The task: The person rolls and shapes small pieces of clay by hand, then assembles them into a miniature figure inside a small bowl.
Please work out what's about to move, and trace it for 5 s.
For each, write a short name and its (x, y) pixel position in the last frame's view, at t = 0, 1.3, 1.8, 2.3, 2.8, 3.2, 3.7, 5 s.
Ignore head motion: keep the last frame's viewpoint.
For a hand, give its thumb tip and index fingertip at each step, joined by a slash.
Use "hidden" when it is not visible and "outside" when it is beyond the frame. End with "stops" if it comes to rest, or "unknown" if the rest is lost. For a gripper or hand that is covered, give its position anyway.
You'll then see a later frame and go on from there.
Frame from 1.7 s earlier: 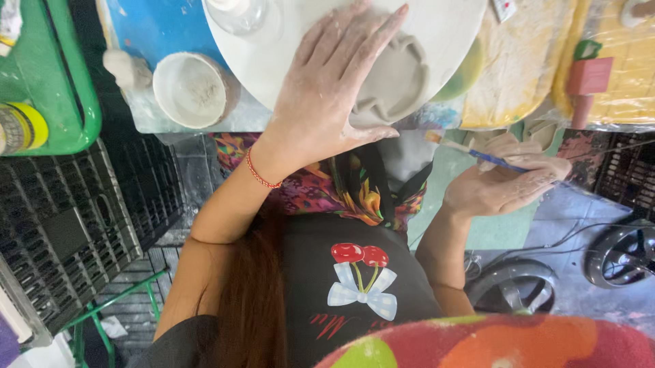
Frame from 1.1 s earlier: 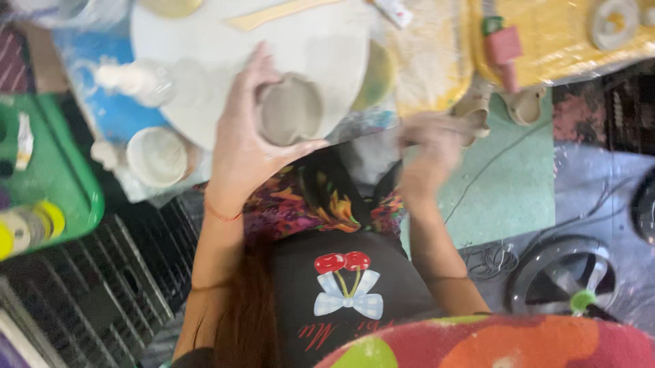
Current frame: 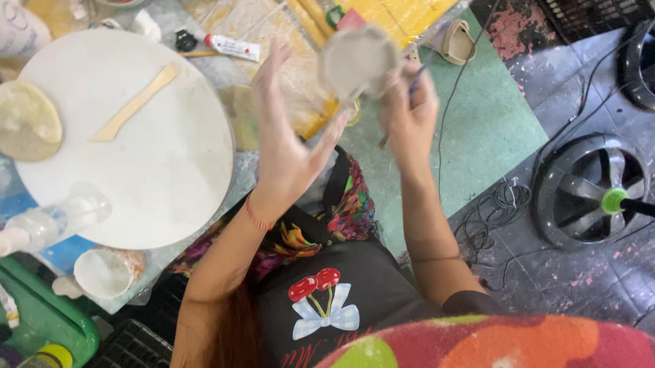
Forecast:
shallow gray clay dish: (358, 61) (378, 21) stops
blue paintbrush: (407, 97) (351, 8) (257, 67) stops
small lobed clay piece: hidden hidden hidden hidden hidden (279, 113) (187, 235) (155, 220)
left hand: (343, 115)/(275, 56) (294, 87)/(285, 37) (320, 43)/outside outside (350, 1)/outside (228, 159)/(219, 138) (124, 293)/(125, 283) (96, 299)/(105, 292)
right hand: (394, 78)/(392, 75) (341, 57)/(351, 15) (332, 63)/(327, 18) outside unknown

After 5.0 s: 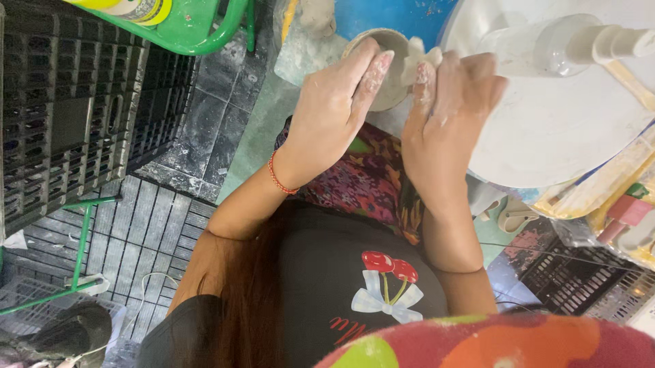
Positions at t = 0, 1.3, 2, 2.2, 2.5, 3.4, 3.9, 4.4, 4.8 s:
large gray clay lump: (317, 14) hidden (426, 78) (539, 123) (647, 175) outside outside stops
small lobed clay piece: (420, 61) (567, 94) stops
left hand: (388, 67)/(379, 64) (346, 53)/(345, 22) (406, 106)/(410, 44) (476, 140)/(525, 93) (554, 166)/(641, 142) (605, 101)/outside (604, 131)/outside outside outside
right hand: (423, 76)/(428, 66) (404, 82)/(410, 82) (418, 108)/(447, 59) (472, 125)/(504, 90) (541, 154)/(587, 125) (642, 78)/outside (615, 110)/outside unknown

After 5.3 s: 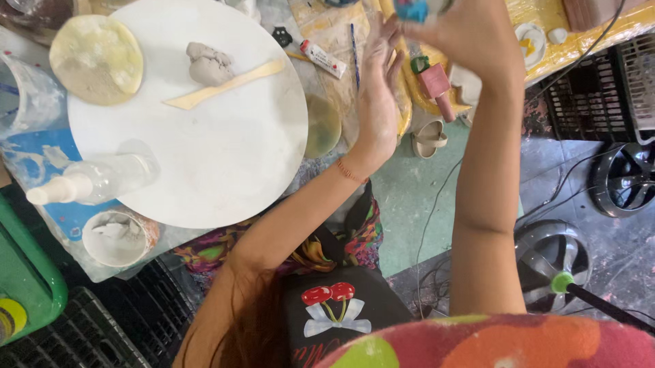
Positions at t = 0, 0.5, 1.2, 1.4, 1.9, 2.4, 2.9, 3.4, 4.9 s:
purple and blue bowl with star: (422, 8) (254, 140) (213, 156) (217, 149) stops
small clay wedge: hidden hidden hidden hidden (244, 129) (252, 132) (204, 170) (143, 191) hidden
left hand: (376, 49)/(380, 13) (224, 150)/(213, 102) (216, 166)/(192, 131) (216, 168)/(190, 134) (227, 171)/(197, 140) (260, 170)/(195, 145) (219, 169)/(175, 163) (148, 202)/(132, 191) (203, 170)/(194, 163)
right hand: (407, 31)/(436, 14) (290, 185)/(245, 89) (239, 138)/(215, 107) (238, 124)/(224, 111) (244, 120)/(226, 109) (252, 128)/(260, 121) (251, 151)/(246, 124) (249, 138)/(261, 117) (248, 95)/(248, 88)

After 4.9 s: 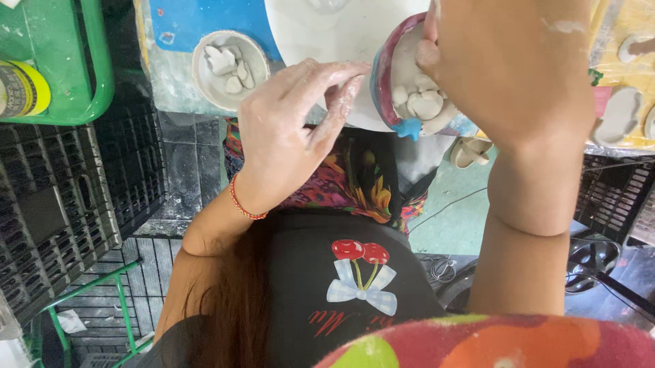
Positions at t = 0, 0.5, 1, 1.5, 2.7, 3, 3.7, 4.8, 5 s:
tiny clay bit: hidden (326, 94) (252, 66) hidden hidden hidden hidden hidden hidden
tiny clay bit: hidden hidden hidden hidden (425, 75) (441, 79) (341, 90) hidden hidden
small star-shaped clay piece: hidden hidden hidden hidden hidden hidden (419, 82) (355, 116) (271, 119)
left hand: (352, 84)/(357, 72) (321, 99)/(331, 83) (252, 69)/(245, 50) (347, 101)/(354, 75) (413, 84)/(409, 63) (412, 87)/(420, 55) (322, 88)/(321, 86) (343, 137)/(344, 102) (271, 137)/(260, 105)
right hand: (458, 34)/(465, 26) (334, 100)/(345, 80) (449, 92)/(454, 65) (438, 107)/(438, 72) (436, 93)/(446, 67) (436, 94)/(457, 69) (452, 100)/(462, 72) (366, 122)/(377, 109) (295, 120)/(288, 108)

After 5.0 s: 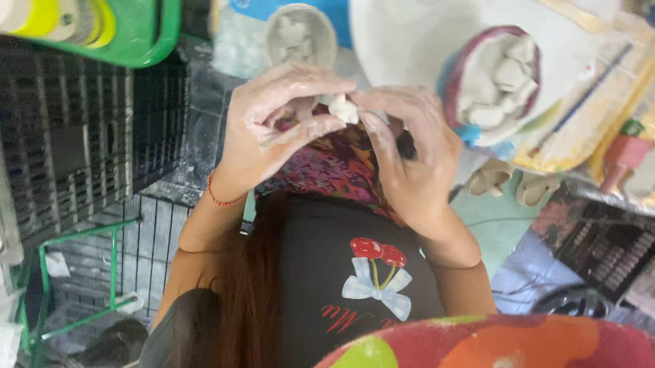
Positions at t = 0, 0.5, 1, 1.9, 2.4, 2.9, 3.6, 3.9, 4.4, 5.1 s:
small star-shaped clay piece: (344, 108) (302, 53) hidden hidden hidden hidden hidden hidden hidden hidden
flat rounded clay piece: (484, 116) (484, 116) (484, 116) (491, 121) (531, 132) (431, 133) (344, 39) (343, 43) (353, 46) (343, 41)
left hand: (343, 126)/(346, 91) (293, 71)/(288, 40) (274, 23)/(270, 7) (472, 112)/(512, 91) (501, 145)/(541, 112) (415, 144)/(439, 107) (332, 48)/(335, 27) (329, 43)/(329, 25) (337, 64)/(338, 25) (330, 52)/(334, 26)
right hand: (372, 114)/(370, 101) (344, 74)/(337, 51) (368, 169)/(363, 138) (500, 132)/(522, 123) (493, 138)/(584, 134) (422, 143)/(448, 128) (350, 54)/(362, 40) (347, 56)/(358, 43) (363, 61)/(369, 42) (351, 57)/(361, 44)

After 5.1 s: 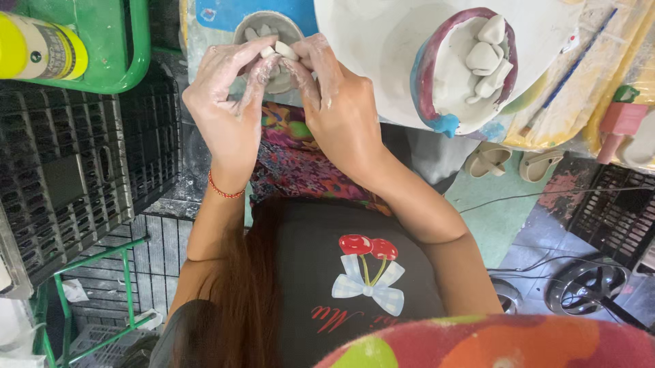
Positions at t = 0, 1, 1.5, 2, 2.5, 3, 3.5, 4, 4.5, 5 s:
flat rounded clay piece: (283, 50) (279, 55) (282, 56) (294, 42) (284, 50) (277, 55) (277, 63) (279, 70) (277, 64) hidden
left hand: (273, 63)/(269, 37) (272, 65)/(280, 40) (273, 61)/(289, 41) (274, 58)/(279, 31) (282, 64)/(278, 33) (275, 68)/(281, 39) (276, 72)/(290, 51) (273, 77)/(292, 48) (275, 70)/(290, 46) (259, 62)/(265, 20)
right hand: (294, 66)/(300, 52) (288, 70)/(290, 49) (293, 75)/(295, 58) (300, 61)/(303, 48) (292, 64)/(295, 41) (289, 72)/(285, 45) (293, 81)/(288, 47) (287, 86)/(285, 54) (289, 75)/(289, 57) (319, 85)/(301, 38)

